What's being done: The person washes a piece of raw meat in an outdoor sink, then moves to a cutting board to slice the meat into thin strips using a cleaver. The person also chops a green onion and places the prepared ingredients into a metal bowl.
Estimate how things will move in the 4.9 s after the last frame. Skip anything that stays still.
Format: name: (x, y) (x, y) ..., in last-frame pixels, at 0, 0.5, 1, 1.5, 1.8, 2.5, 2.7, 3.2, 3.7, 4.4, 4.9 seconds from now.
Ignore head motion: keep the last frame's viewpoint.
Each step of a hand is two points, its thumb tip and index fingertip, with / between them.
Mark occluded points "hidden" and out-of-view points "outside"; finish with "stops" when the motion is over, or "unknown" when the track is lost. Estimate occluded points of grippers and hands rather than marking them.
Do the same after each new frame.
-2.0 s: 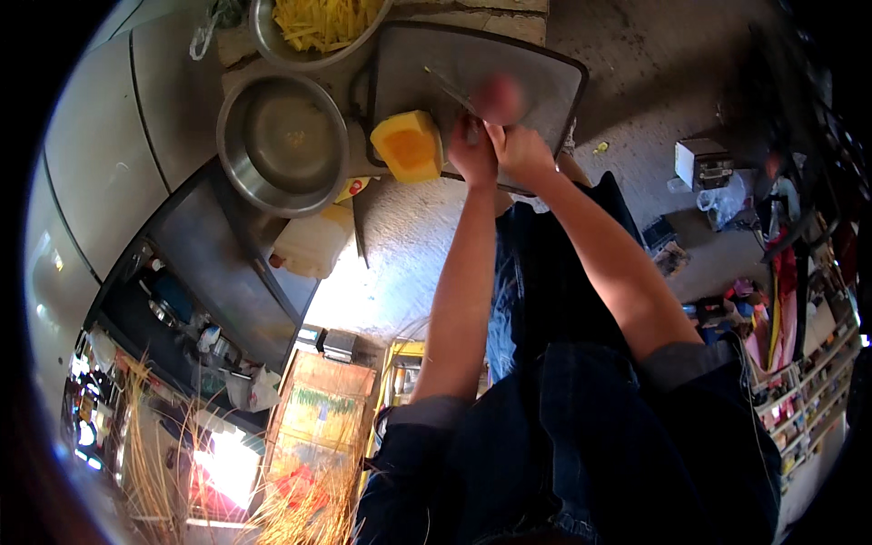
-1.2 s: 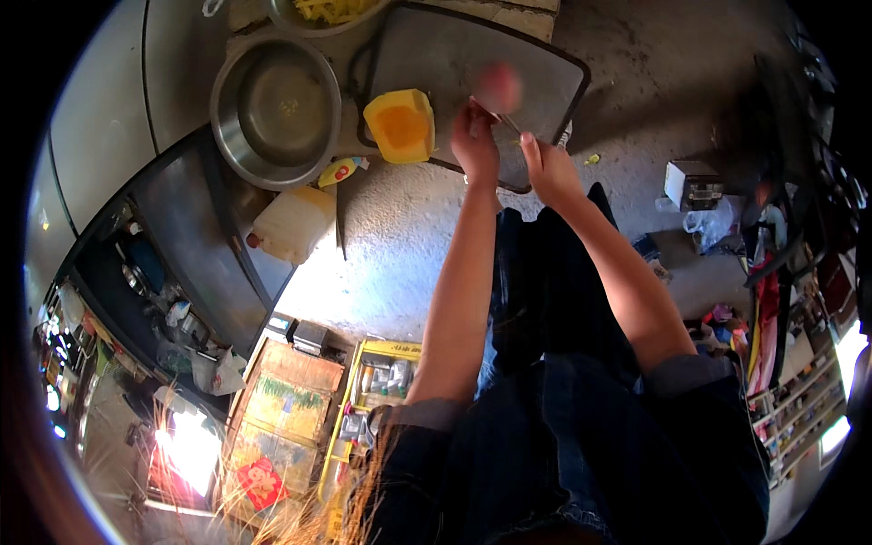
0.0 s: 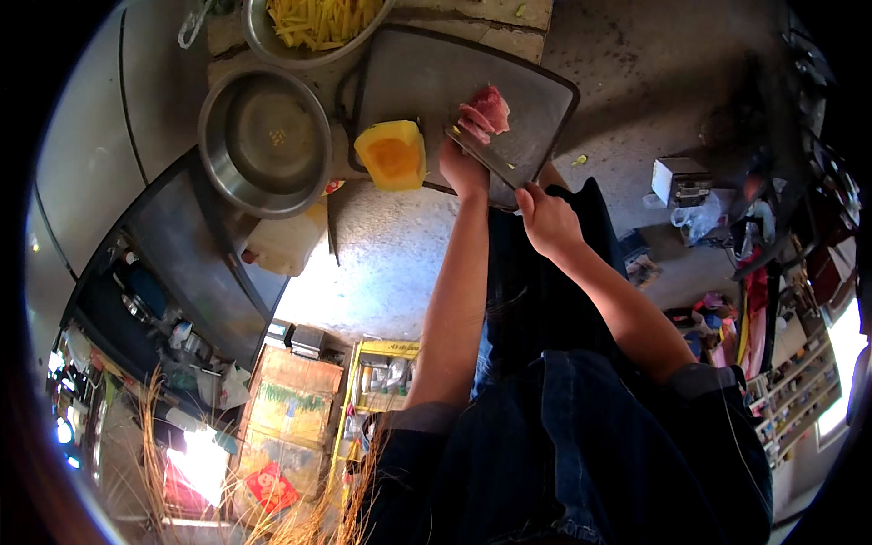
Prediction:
steel cleaver: (485, 158) (460, 137) (450, 111) (462, 133) (462, 128) (488, 171) (495, 176) (497, 163) (485, 146) (463, 121) (454, 102)
left hand: (474, 128)/(473, 131) (477, 132)/(467, 126) (473, 139)/(462, 126) (455, 137)/(452, 127) (465, 146)/(460, 134) (469, 141)/(467, 136) (476, 143)/(466, 132) (484, 135)/(475, 126) stops
right hand: (518, 190)/(529, 193) (496, 167)/(508, 176) (482, 139)/(488, 155) (490, 161)/(500, 173) (491, 159)/(499, 170) (530, 213)/(535, 207) (533, 214)/(539, 209) (533, 200)/(538, 203) (519, 181)/(528, 191) (492, 152)/(510, 176) (484, 133)/(497, 161)

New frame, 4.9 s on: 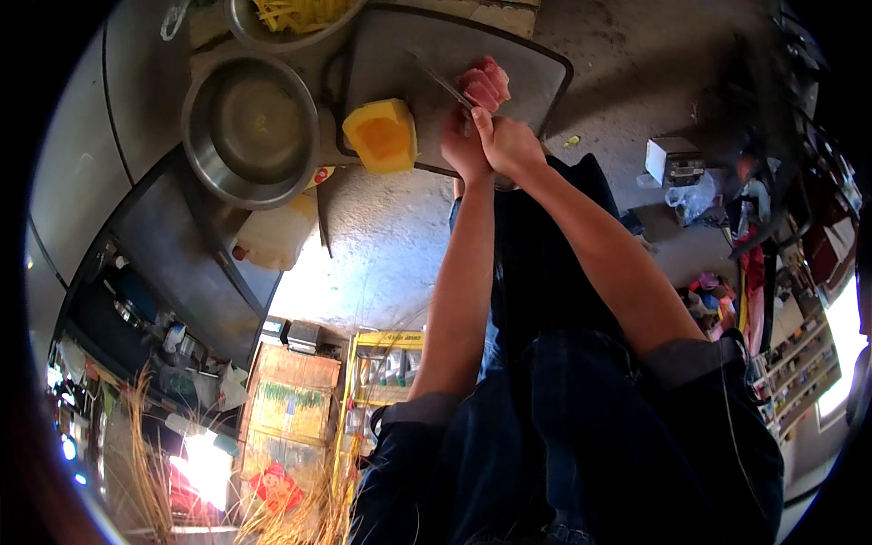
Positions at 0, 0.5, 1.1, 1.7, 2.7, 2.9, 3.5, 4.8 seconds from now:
steel cleaver: (443, 82) (460, 97) (469, 116) (470, 86) (527, 93) (527, 94) (544, 128) (515, 97)
chunk of raw meat: (466, 123) (467, 125) (451, 122) (421, 82) (438, 70) stops
bunch of raw meat slices: (485, 84) (485, 84) (485, 84) (485, 84) (491, 92) (480, 98) (488, 108) (468, 145)
left hand: (477, 109)/(465, 102) (478, 117)/(471, 107) (445, 126)/(438, 112) (417, 90)/(399, 78) (484, 126)/(471, 113) (481, 134)/(470, 127) (475, 102)/(462, 101) (466, 146)/(462, 145)
right hand: (475, 111)/(489, 141) (489, 129)/(499, 149) (486, 129)/(494, 144) (503, 121)/(500, 143) (553, 136)/(555, 162) (558, 138)/(559, 162) (574, 166)/(579, 171) (546, 134)/(554, 137)

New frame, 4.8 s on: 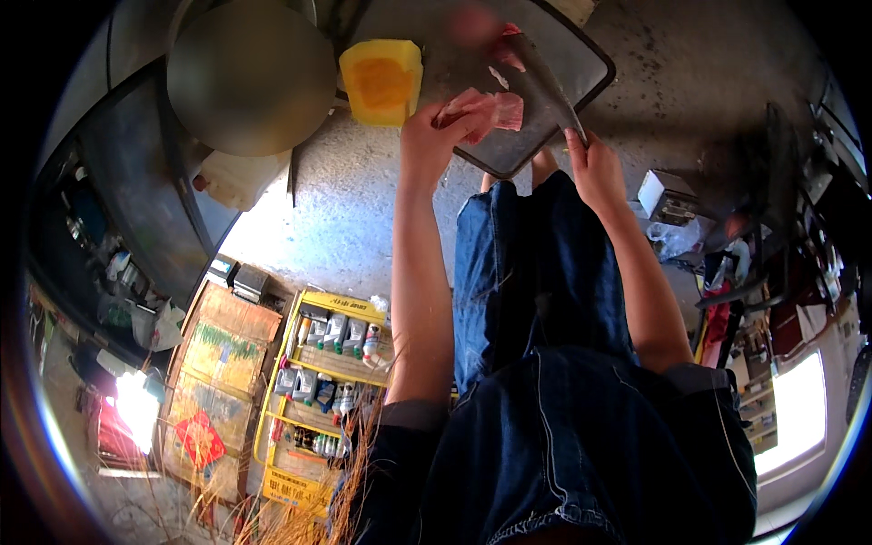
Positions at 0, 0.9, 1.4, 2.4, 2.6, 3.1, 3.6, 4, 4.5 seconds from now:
steel cleaver: (545, 82) (529, 127) (525, 117) (505, 128) (509, 129) (509, 125) (483, 89) (505, 109) (515, 126)
left hand: (475, 116)/(470, 114) (501, 122)/(474, 104) (490, 126)/(474, 77) (471, 97)/(460, 87) (474, 98)/(464, 87) (477, 99)/(469, 92) (475, 103)/(473, 92) (483, 108)/(479, 105) (477, 93)/(470, 75)
right hand: (568, 130)/(572, 137) (545, 181)/(551, 171) (544, 182)/(549, 144) (552, 180)/(546, 156) (555, 184)/(549, 163) (545, 175)/(542, 155) (516, 145)/(519, 120) (539, 159)/(538, 144) (566, 179)/(557, 161)

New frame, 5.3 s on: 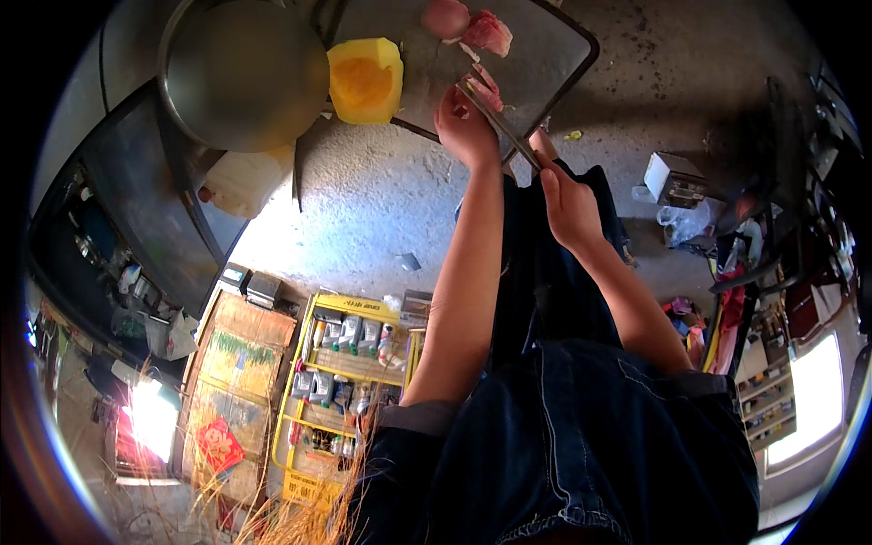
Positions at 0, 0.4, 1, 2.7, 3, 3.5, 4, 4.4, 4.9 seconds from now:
steel cleaver: (499, 124) (496, 124) (513, 137) (479, 104) (478, 92) (477, 101) (484, 112) (503, 119) (499, 107)
left hand: (468, 92)/(459, 86) (469, 93)/(459, 85) (471, 99)/(462, 91) (482, 102)/(464, 93) (464, 90)/(455, 77) (461, 89)/(458, 80) (484, 102)/(471, 88) stops
right hand: (548, 171)/(540, 154) (543, 171)/(538, 156) (558, 187)/(553, 174) (522, 150)/(525, 132) (511, 130)/(516, 123) (507, 138)/(515, 131) (531, 154)/(531, 139) (545, 160)/(545, 150) (544, 145)/(538, 133)

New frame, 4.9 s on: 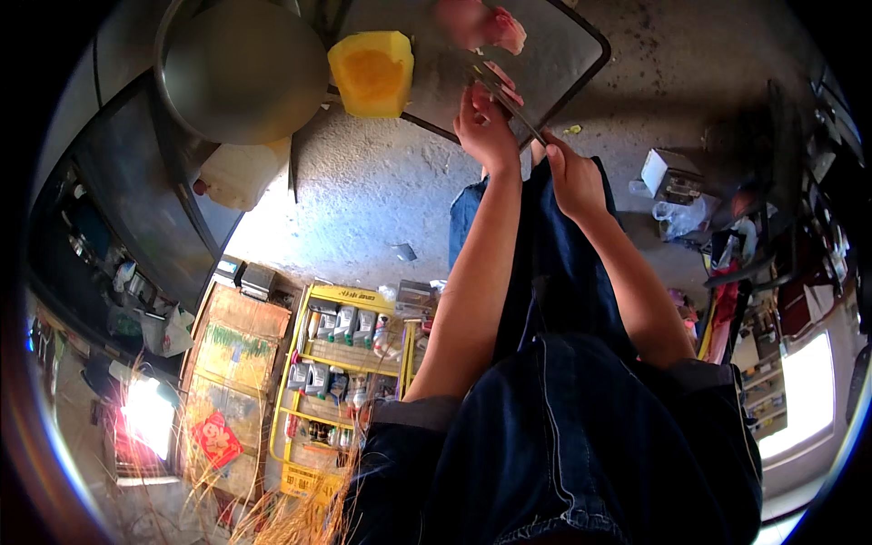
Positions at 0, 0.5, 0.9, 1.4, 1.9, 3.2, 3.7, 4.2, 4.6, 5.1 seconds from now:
steel cleaver: (507, 104) (516, 119) (531, 121) (503, 117) (471, 84) (503, 83) (497, 109) (480, 100) (494, 107) (489, 98)
bunch of raw meat slices: (495, 93) (497, 96) (492, 101) (494, 102) (476, 76) (503, 94) stops
left hand: (485, 101)/(473, 87) (485, 103)/(470, 90) (485, 104)/(468, 89) (497, 101)/(474, 86) (475, 75)/(464, 64) (489, 103)/(475, 86) (491, 98)/(478, 82) (496, 101)/(489, 97) (492, 105)/(487, 94) (491, 100)/(483, 91)
right hand: (551, 144)/(545, 130) (555, 164)/(553, 148) (562, 152)/(555, 135) (539, 159)/(545, 148) (498, 111)/(508, 113) (539, 129)/(535, 136) (534, 151)/(533, 153) (515, 139)/(525, 147) (519, 138)/(525, 133) (509, 126)/(517, 121)

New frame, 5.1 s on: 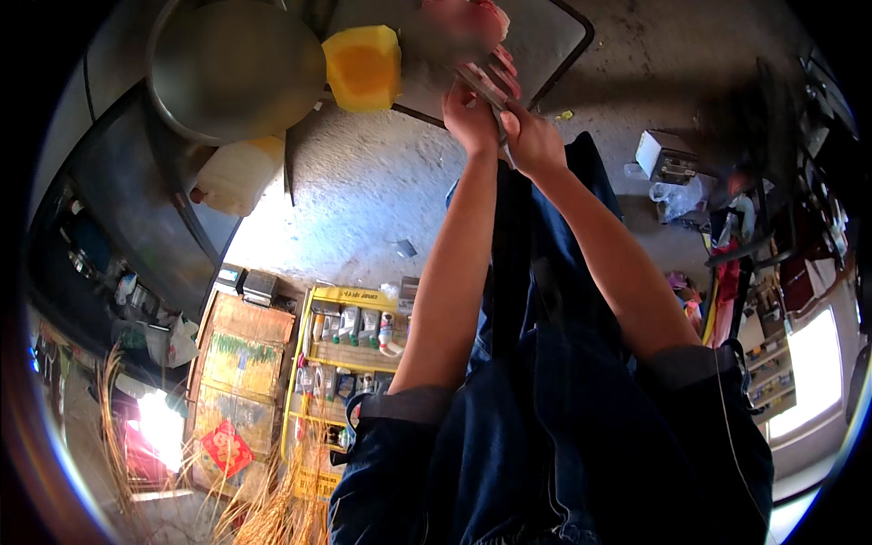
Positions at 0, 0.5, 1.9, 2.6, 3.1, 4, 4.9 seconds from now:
steel cleaver: (480, 87) (485, 85) (474, 81) (491, 63) (479, 59) (482, 39) (477, 37)
bunch of raw meat slices: (490, 82) (487, 78) (491, 74) (481, 70) (487, 67) (493, 77) (461, 88)
left hand: (482, 89)/(473, 81) (476, 83)/(460, 67) (456, 61)/(429, 62) (454, 58)/(451, 57) (464, 57)/(455, 54) (489, 77)/(478, 66) (514, 85)/(503, 78)
right hand: (500, 113)/(508, 108) (506, 109)/(514, 119) (503, 117)/(514, 122) (517, 94)/(520, 108) (508, 95)/(515, 110) (528, 68)/(531, 83) (525, 71)/(535, 83)

